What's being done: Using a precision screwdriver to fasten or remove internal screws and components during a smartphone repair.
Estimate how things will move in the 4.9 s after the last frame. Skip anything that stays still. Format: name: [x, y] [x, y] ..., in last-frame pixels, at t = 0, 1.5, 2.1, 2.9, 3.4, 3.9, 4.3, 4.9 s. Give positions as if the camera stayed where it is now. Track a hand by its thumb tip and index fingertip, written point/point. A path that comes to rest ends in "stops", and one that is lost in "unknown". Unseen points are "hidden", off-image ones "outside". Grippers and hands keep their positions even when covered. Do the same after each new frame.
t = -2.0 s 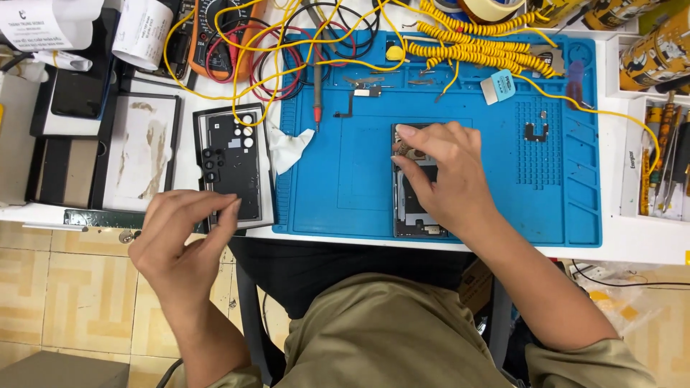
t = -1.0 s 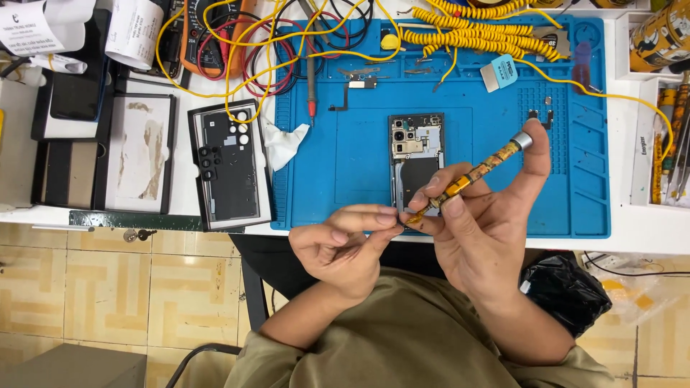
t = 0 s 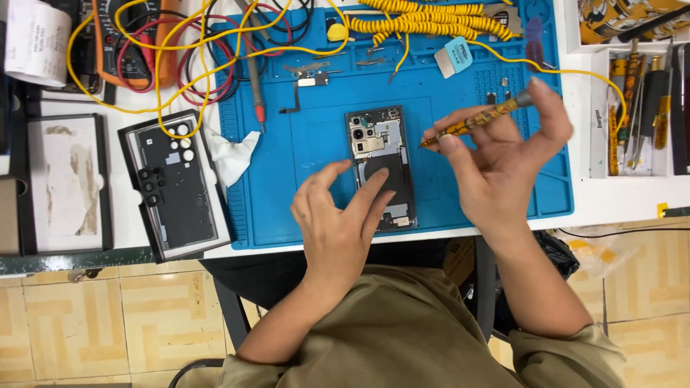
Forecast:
yellow patterned precision screwdriver: [477, 120] [428, 143] [421, 139] [413, 134] [469, 194] [475, 203] [474, 196] [445, 78]
left hand: [389, 191]/[382, 175] [215, 235]/[206, 235] [203, 225]/[205, 224] [293, 226]/[264, 234] [392, 235]/[336, 231] [396, 235]/[332, 231] [395, 222]/[352, 233] [408, 214]/[401, 210]
right hand: [448, 135]/[522, 96] [416, 145]/[432, 126] [416, 145]/[434, 121] [399, 147]/[419, 120] [440, 212]/[533, 148] [435, 215]/[539, 175] [428, 208]/[534, 178] [420, 100]/[466, 52]

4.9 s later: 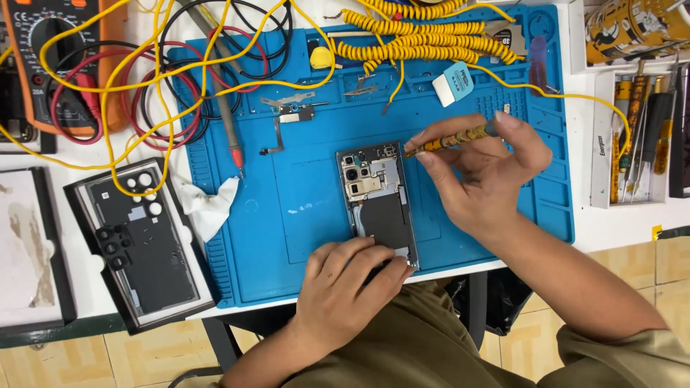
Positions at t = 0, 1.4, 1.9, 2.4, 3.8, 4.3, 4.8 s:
yellow patterned precision screwdriver: [455, 138] [425, 144] [431, 134] [438, 124] [416, 143] [415, 136] [443, 213]
left hand: [409, 266]/[402, 264] [194, 306]/[186, 308] [190, 301]/[181, 296] [298, 349]/[285, 358] [332, 243]/[332, 250] [355, 242]/[330, 254] [355, 283]/[296, 296]
right hand: [422, 150]/[486, 123] [422, 162]/[413, 137] unknown

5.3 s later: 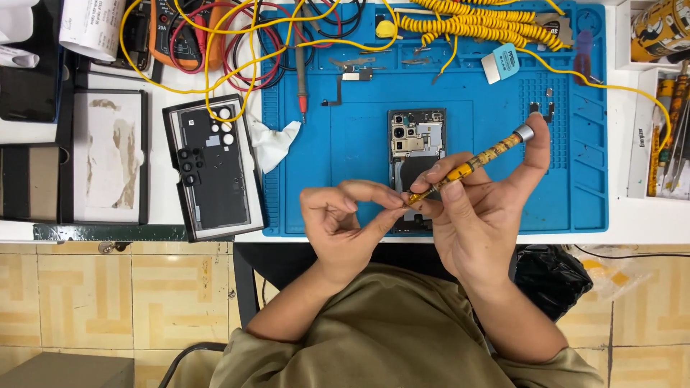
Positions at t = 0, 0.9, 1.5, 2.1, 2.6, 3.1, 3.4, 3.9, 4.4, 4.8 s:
yellow patterned precision screwdriver: [470, 166] [512, 75] [464, 72] [465, 95] [458, 92] [456, 93] [446, 95] [449, 87] [445, 95] [443, 90]
shallow box tray holding a black phone back cover: [213, 168] [213, 168] [213, 168] [217, 169] [259, 168] [263, 162] stops
left hand: [401, 215]/[351, 207] [425, 219]/[409, 209] [431, 223]/[430, 221] [277, 244]/[267, 231] [270, 227]/[291, 224] [259, 175]/[251, 168] [268, 165]/[263, 161] [253, 175]/[248, 183] [388, 240]/[368, 252] [417, 226]/[408, 225]
right hand: [453, 183]/[533, 121] [474, 94]/[568, 31] [444, 96]/[489, 45] [452, 108]/[466, 86] [446, 107]/[469, 65] [441, 105]/[463, 70] [444, 101]/[461, 70] [432, 105]/[457, 66] [423, 115]/[455, 68] [426, 114]/[453, 66]

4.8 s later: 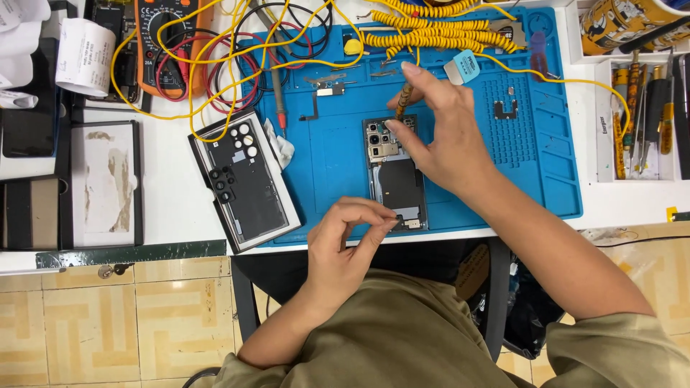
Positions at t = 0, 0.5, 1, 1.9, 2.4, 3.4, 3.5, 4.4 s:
yellow patterned precision screwdriver: [404, 97] [449, 165] [451, 176] [462, 64] [452, 66] [437, 83] [441, 90] [450, 99]
left hand: [389, 225]/[380, 223] [392, 234]/[335, 243] [398, 234]/[335, 243] [405, 241]/[397, 225] [395, 237]/[403, 227] [394, 234]/[400, 226] [393, 234]/[402, 225] [354, 243]/[353, 232]
right hand: [394, 120]/[407, 75] [430, 188]/[498, 110] [430, 202]/[506, 127] [439, 90]/[486, 33] [432, 92]/[470, 39] [434, 99]/[455, 58] [426, 105]/[456, 67] [439, 108]/[450, 93]

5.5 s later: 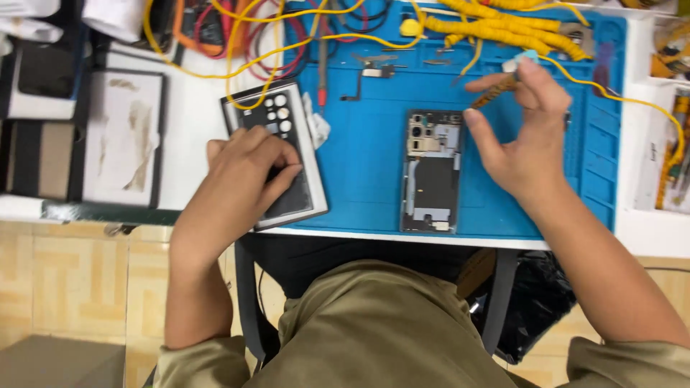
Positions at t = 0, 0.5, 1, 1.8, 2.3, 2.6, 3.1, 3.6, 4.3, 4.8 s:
yellow patterned precision screwdriver: [493, 92] [491, 93] [494, 96] [517, 200] [524, 205] [525, 223] [528, 121] [464, 61] [455, 75] [455, 88]
left hand: [300, 169]/[295, 174] [269, 171]/[268, 175] [321, 204]/[293, 220] [440, 249]/[371, 252] [437, 240]/[385, 248] [439, 234]/[402, 245] [420, 229]/[400, 216] [409, 235]/[421, 226] [417, 244]/[420, 233] [335, 221]/[331, 210]
right hand: [474, 108]/[522, 68] [473, 110]/[511, 71] [474, 114]/[523, 69] [486, 222]/[594, 165] [478, 220]/[606, 178] [469, 222]/[607, 223] [485, 139]/[595, 86] [440, 91]/[490, 27] [438, 99]/[479, 48] [445, 107]/[480, 61]

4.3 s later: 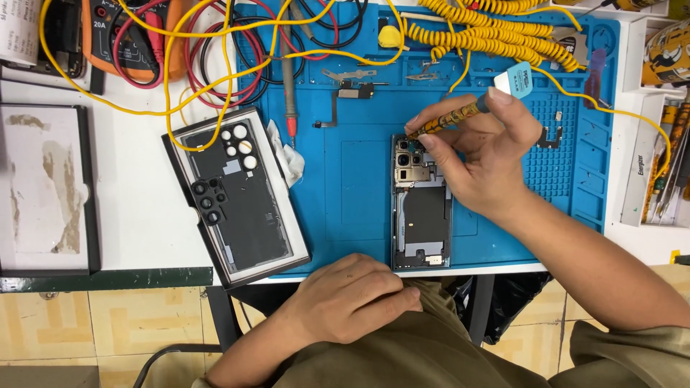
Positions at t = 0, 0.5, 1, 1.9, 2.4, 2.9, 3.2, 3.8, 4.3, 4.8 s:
yellow patterned precision screwdriver: [451, 119] [449, 128] [442, 138] [439, 133] [436, 130] [431, 126] [429, 126] [517, 151] [540, 269] [565, 303]
left hand: [412, 296]/[416, 289] [321, 298]/[315, 287] [272, 227]/[264, 221] [233, 242]/[221, 262] [264, 269]/[236, 296] [294, 280]/[270, 290] [314, 283]/[290, 292] [411, 308]/[365, 342] [449, 326]/[403, 354] [450, 319]/[414, 345]
right hand: [427, 136]/[485, 101] [434, 140]/[483, 110] [435, 140]/[471, 120] [421, 142]/[455, 119] [419, 138]/[454, 114] [413, 139]/[445, 107] [414, 137]/[441, 107] [453, 173]/[568, 129] [510, 305]/[624, 221] [500, 296]/[687, 297]

